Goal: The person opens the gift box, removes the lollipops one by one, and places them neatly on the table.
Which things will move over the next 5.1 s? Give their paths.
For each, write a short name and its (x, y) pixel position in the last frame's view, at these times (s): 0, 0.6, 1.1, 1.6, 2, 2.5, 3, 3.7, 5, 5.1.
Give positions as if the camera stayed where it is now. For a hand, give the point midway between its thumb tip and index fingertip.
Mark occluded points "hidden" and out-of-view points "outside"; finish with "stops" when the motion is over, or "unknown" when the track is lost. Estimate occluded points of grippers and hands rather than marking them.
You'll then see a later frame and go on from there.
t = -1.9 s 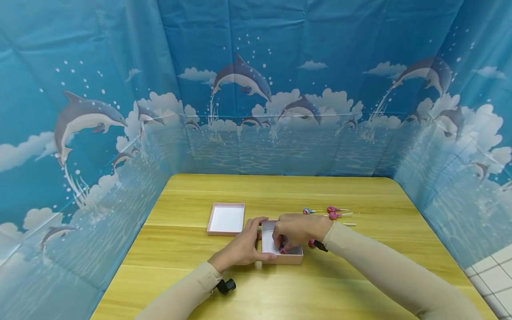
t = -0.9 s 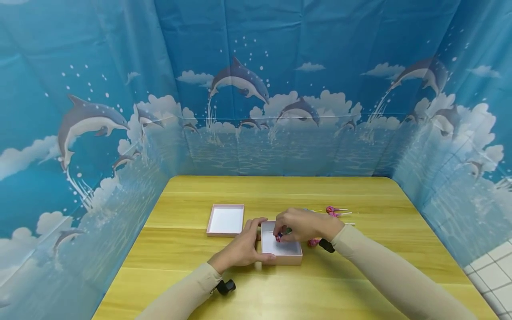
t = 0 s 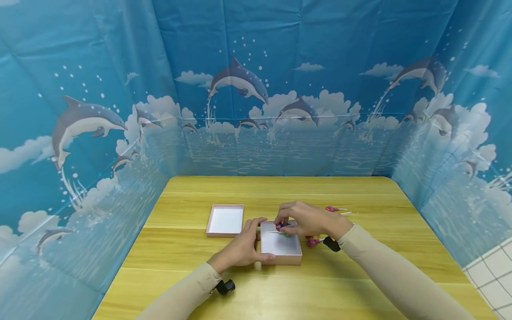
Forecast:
purple lollipop: (279, 227) (289, 228) (299, 227) (307, 225) (313, 225) (323, 225) (332, 227) (337, 230) stops
right hand: (286, 229) (295, 231) (303, 230) (312, 227) (317, 226) (329, 228) (338, 228) (342, 231) stops

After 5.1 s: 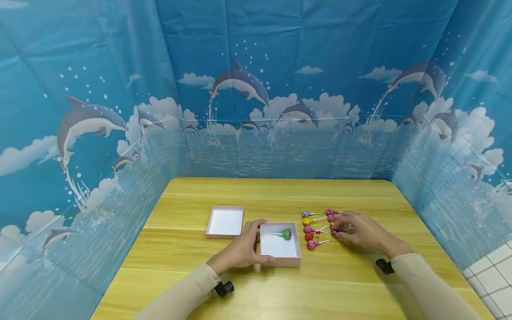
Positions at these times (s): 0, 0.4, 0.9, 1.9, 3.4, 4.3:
right hand: (342, 233) (340, 230) (328, 226) (294, 236) (289, 244) (287, 244)

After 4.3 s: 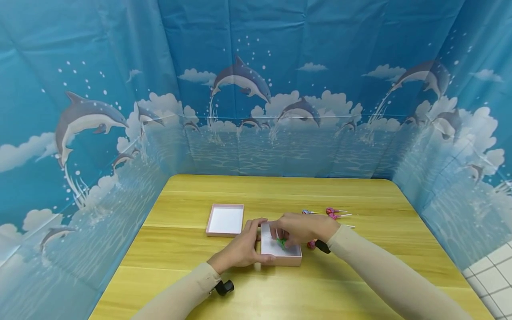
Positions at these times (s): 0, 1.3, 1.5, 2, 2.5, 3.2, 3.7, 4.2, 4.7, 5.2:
green lollipop: (282, 242) (287, 236) (287, 234) (292, 232) (301, 230) (317, 231) (328, 234) (336, 236) (339, 239) (340, 240)
right hand: (288, 243) (294, 238) (295, 238) (300, 235) (307, 232) (322, 232) (334, 235) (341, 237) (343, 239) (344, 241)

